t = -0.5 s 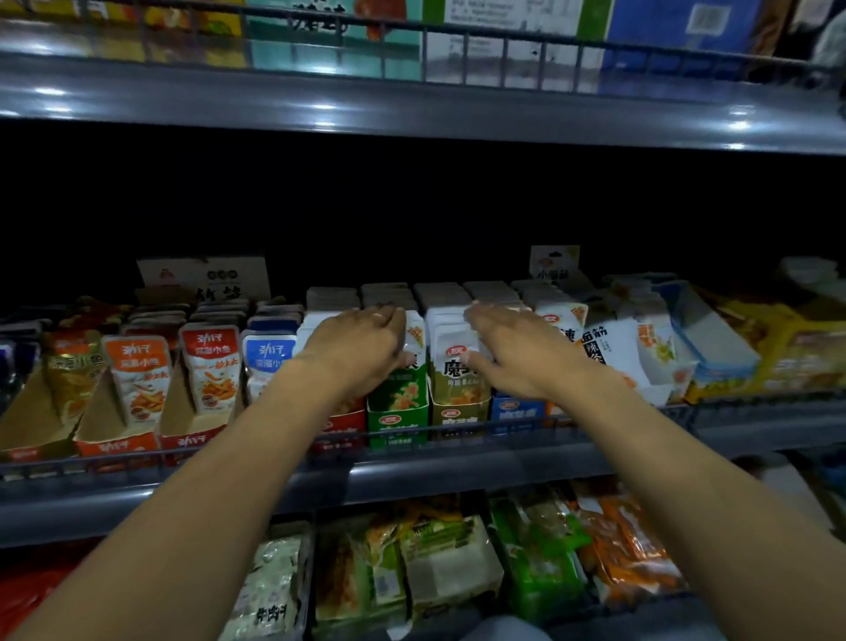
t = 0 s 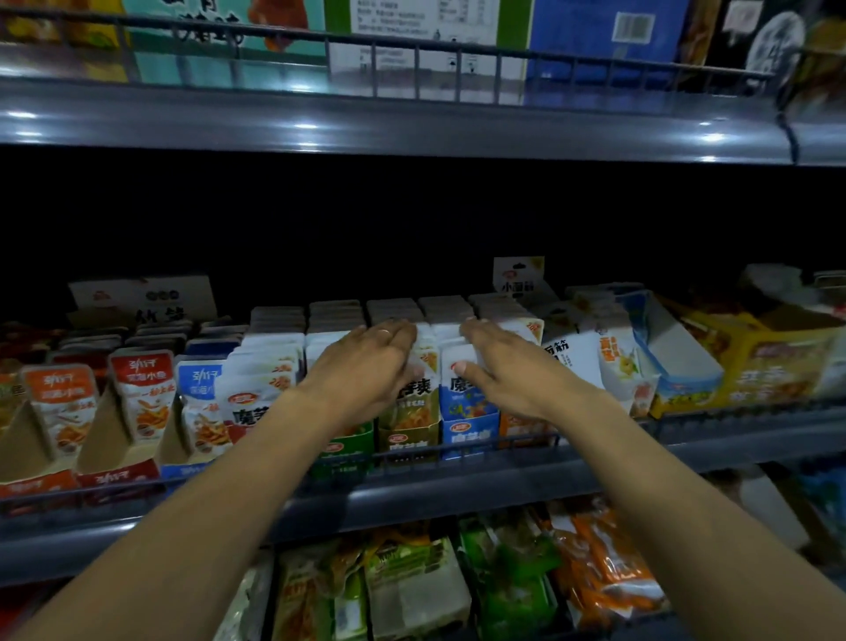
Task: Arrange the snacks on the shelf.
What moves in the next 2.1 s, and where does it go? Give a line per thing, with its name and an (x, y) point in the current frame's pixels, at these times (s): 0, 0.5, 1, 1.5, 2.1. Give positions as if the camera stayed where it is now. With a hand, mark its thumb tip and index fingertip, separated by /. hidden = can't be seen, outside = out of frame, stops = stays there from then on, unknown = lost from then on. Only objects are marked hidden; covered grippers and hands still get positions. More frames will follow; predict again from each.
orange konjac snack packets in display box: (524, 370) (519, 378) (540, 385) (540, 385) (519, 379)
left hand: (427, 359)/(419, 315) (480, 351)/(463, 310) (462, 320)/(434, 253) (500, 337)/(462, 241) (493, 372)/(476, 311)
right hand: (457, 362)/(461, 318) (524, 313)/(528, 312) (599, 302)/(601, 264) (685, 278)/(665, 241) (537, 347)/(518, 306)

